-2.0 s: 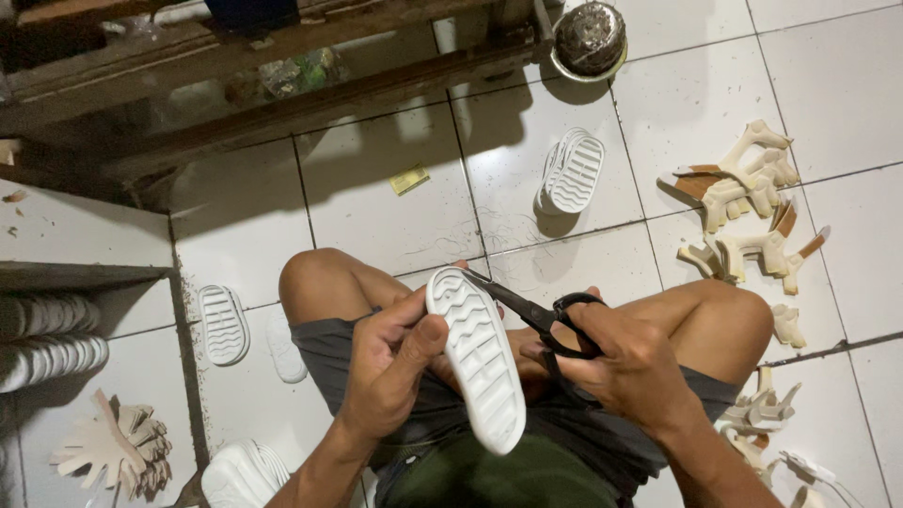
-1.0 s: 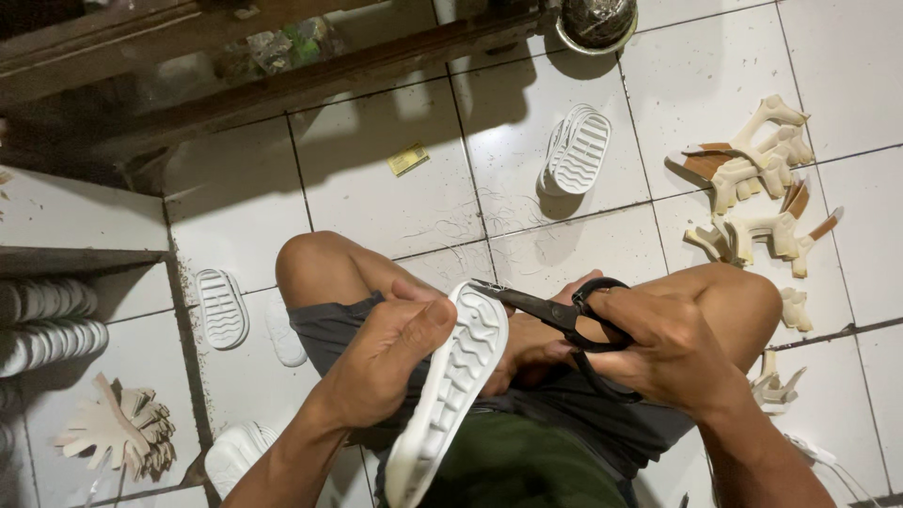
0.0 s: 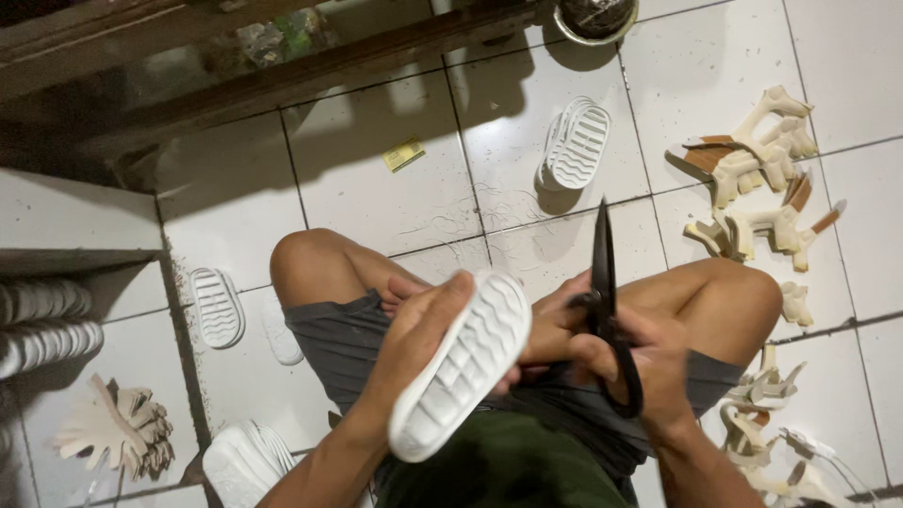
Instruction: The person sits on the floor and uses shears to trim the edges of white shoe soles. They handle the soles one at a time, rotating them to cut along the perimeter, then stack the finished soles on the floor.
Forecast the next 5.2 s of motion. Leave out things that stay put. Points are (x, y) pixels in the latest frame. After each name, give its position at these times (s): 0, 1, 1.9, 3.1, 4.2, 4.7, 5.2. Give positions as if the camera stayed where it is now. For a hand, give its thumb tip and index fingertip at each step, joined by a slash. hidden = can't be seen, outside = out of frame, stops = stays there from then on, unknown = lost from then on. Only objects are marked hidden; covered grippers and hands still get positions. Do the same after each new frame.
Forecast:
black shears: (604, 303) (560, 338) (523, 333) (527, 324) (555, 268) (548, 340) (546, 345)
white shoe sole: (461, 365) (386, 349) (436, 326) (476, 335) (454, 375) (359, 264) (389, 380)
left hand: (456, 285)/(512, 301) (456, 378)/(419, 256) (443, 404)/(466, 296) (426, 315)/(421, 253) (479, 293)/(546, 298) (338, 273)/(408, 230) (450, 353)/(413, 271)
right hand: (552, 343)/(569, 311) (541, 386)/(584, 359) (526, 367)/(543, 338) (543, 350)/(556, 324) (527, 317)/(517, 323) (533, 385)/(528, 358) (537, 402)/(580, 334)

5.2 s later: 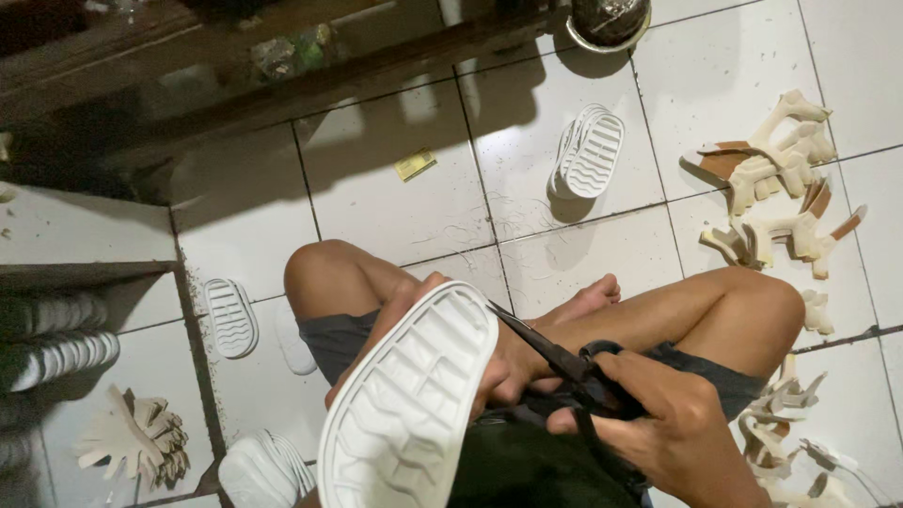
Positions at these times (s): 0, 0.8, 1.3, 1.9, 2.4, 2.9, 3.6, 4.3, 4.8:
black shears: (571, 367) (572, 366) (531, 355) (586, 269) (561, 282) (525, 294) (527, 302) (560, 292) (611, 376)
white shoe sole: (409, 398) (407, 348) (455, 371) (513, 252) (607, 159) stops
white shoe sole: (230, 317) (230, 317) (230, 317) (230, 317) (230, 317) (230, 317) (223, 311) (503, 309) (485, 292)
left hand: (481, 382)/(440, 296) (485, 393)/(461, 318) (471, 436)/(484, 346) (419, 283)/(418, 253) (258, 276)/(245, 266) (260, 324)/(228, 325) (204, 315)/(160, 314) (441, 318)/(449, 251) (445, 303)/(453, 213)
right hand: (563, 425)/(607, 356) (579, 400)/(605, 375) (550, 384)/(560, 346) (553, 284)/(549, 291) (559, 277)/(541, 294) (505, 302)/(509, 315) (510, 312)/(516, 326) (543, 326)/(529, 321) (594, 428)/(626, 377)

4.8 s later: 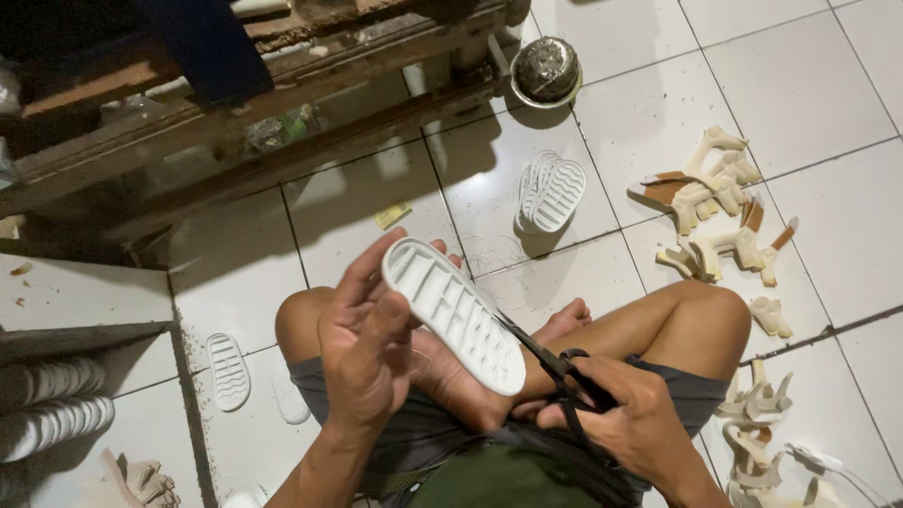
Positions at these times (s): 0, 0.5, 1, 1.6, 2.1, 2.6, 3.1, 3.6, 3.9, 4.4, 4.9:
black shears: (556, 368) (520, 352) (516, 355) (530, 357) (527, 356) (526, 357) (534, 359) (525, 302) (530, 353) (529, 376) (526, 373)
white shoe sole: (453, 315) (473, 356) (478, 402) (453, 438) (435, 442) (429, 443) (396, 421) (441, 348) (407, 321) (374, 399) (392, 366)
left hand: (392, 300)/(400, 236) (421, 333)/(420, 280) (405, 347)/(426, 303) (406, 332)/(456, 350) (411, 322)/(460, 361) (406, 324)/(456, 366) (438, 335)/(472, 352) (476, 384)/(462, 317) (394, 331)/(432, 293) (447, 384)/(401, 306) (441, 392)/(410, 315)
right hand: (544, 415)/(569, 369) (531, 382)/(543, 357) (524, 385)/(541, 355) (523, 391)/(554, 359) (522, 390)/(553, 355) (519, 392)/(553, 358) (525, 398)/(538, 368) (514, 338)/(503, 346) (521, 385)/(514, 378) (522, 426)/(551, 369) (534, 407)/(552, 376)

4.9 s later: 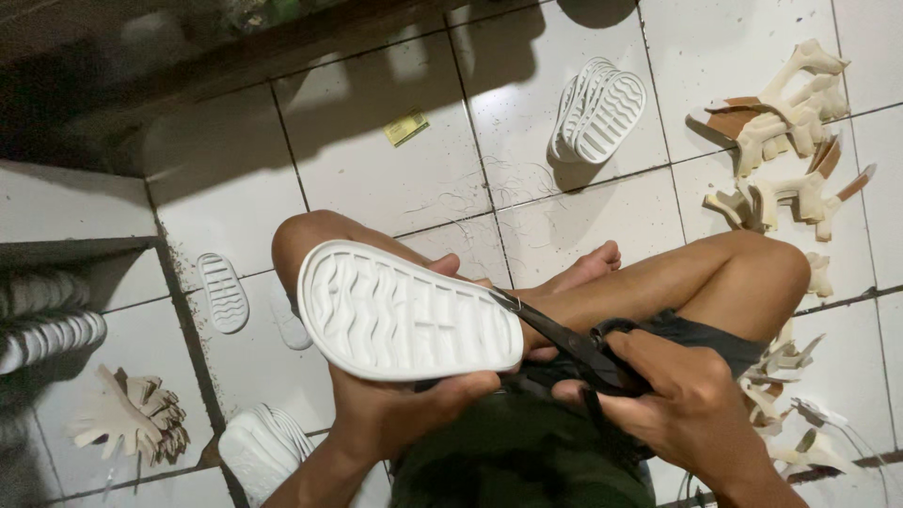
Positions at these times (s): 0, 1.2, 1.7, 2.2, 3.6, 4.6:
black shears: (578, 349) (577, 328) (576, 326) (569, 326) (573, 325) (578, 314)
white shoe sole: (408, 313) (469, 358) (485, 318) (503, 337) (460, 396) (468, 356)
left hand: (487, 382)/(448, 277) (494, 464)/(533, 354) (427, 306)/(446, 221) (467, 340)/(458, 249) (441, 318)/(494, 314) (427, 276)/(501, 313)
right hand: (586, 389)/(612, 355) (545, 374)/(547, 330) (568, 368)/(573, 339) (581, 363)/(597, 325) (569, 362)/(610, 326) (597, 354)/(620, 299)

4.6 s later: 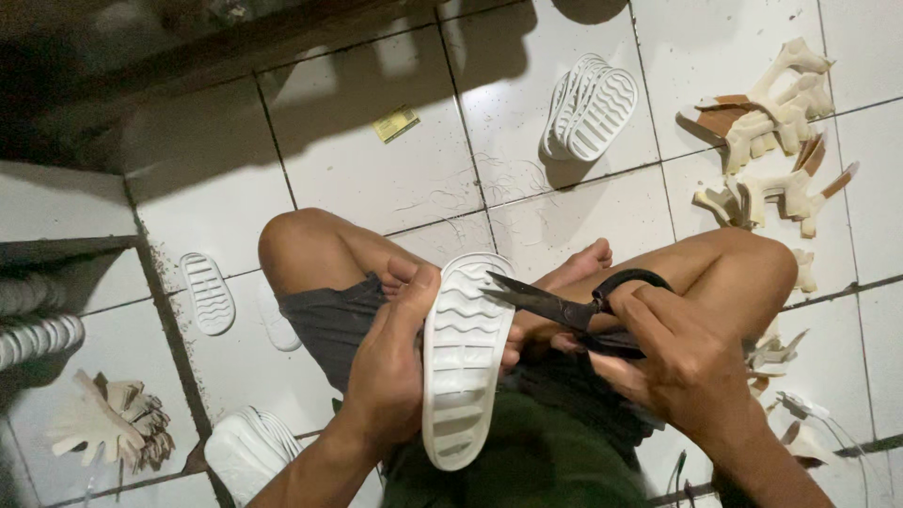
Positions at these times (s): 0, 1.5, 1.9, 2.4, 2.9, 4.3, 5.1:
black shears: (576, 315) (577, 337) (578, 333) (570, 320) (601, 278) (502, 297) (561, 333)
white shoe sole: (467, 360) (418, 357) (428, 334) (463, 329) (533, 267) hidden hidden
white shoe sole: (207, 294) (207, 294) (207, 294) (207, 294) (207, 294) (149, 308) (463, 309)
left hand: (425, 278)/(500, 315) (509, 373)/(440, 245) (515, 387)/(484, 288) (489, 395)/(495, 292) (493, 271)/(501, 250) (100, 347)/(60, 295) (390, 322)/(405, 221)
right hand: (595, 355)/(619, 300) (564, 386)/(596, 337) (576, 376)/(616, 338) (566, 347)/(579, 299) (565, 305)/(557, 297) (490, 311)/(491, 322) (554, 382)/(585, 346)

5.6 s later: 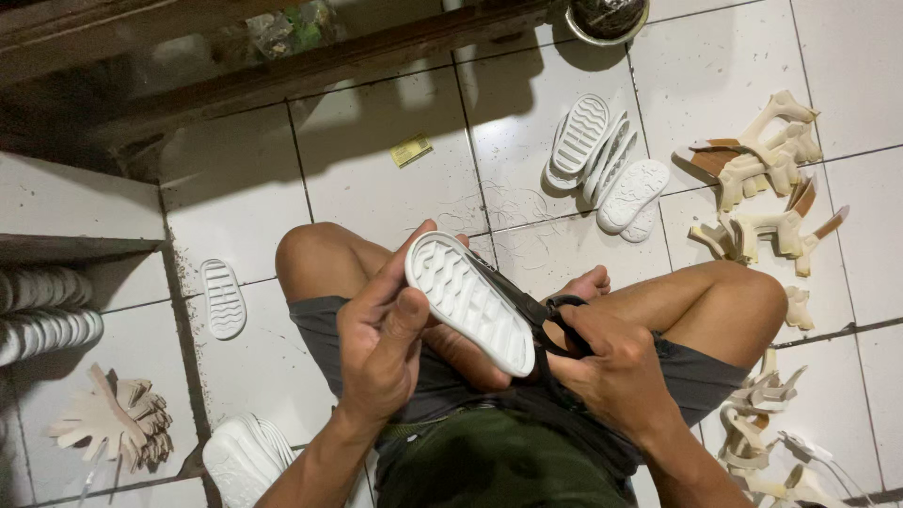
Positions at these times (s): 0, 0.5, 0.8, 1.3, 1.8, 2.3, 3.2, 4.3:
black shears: (536, 313) (535, 304) (549, 309) (557, 312) (570, 314) (566, 307) (559, 294) (548, 326)
white shoe sole: (470, 302) (472, 343) (464, 354) (457, 372) (433, 375) (472, 346) (438, 319) (464, 308)
left hand: (409, 296)/(432, 234) (415, 306)/(450, 260) (413, 299)/(463, 261) (431, 293)/(467, 339) (451, 271)/(498, 337) (437, 253)/(510, 299) (505, 363)/(491, 263) (494, 382)/(493, 284)
right hand: (546, 348)/(563, 310) (552, 332)/(562, 309) (563, 338)/(580, 311) (569, 338)/(592, 313) (572, 346)/(601, 313) (579, 339)/(603, 293) (555, 332)/(540, 358) (563, 359)/(585, 325)

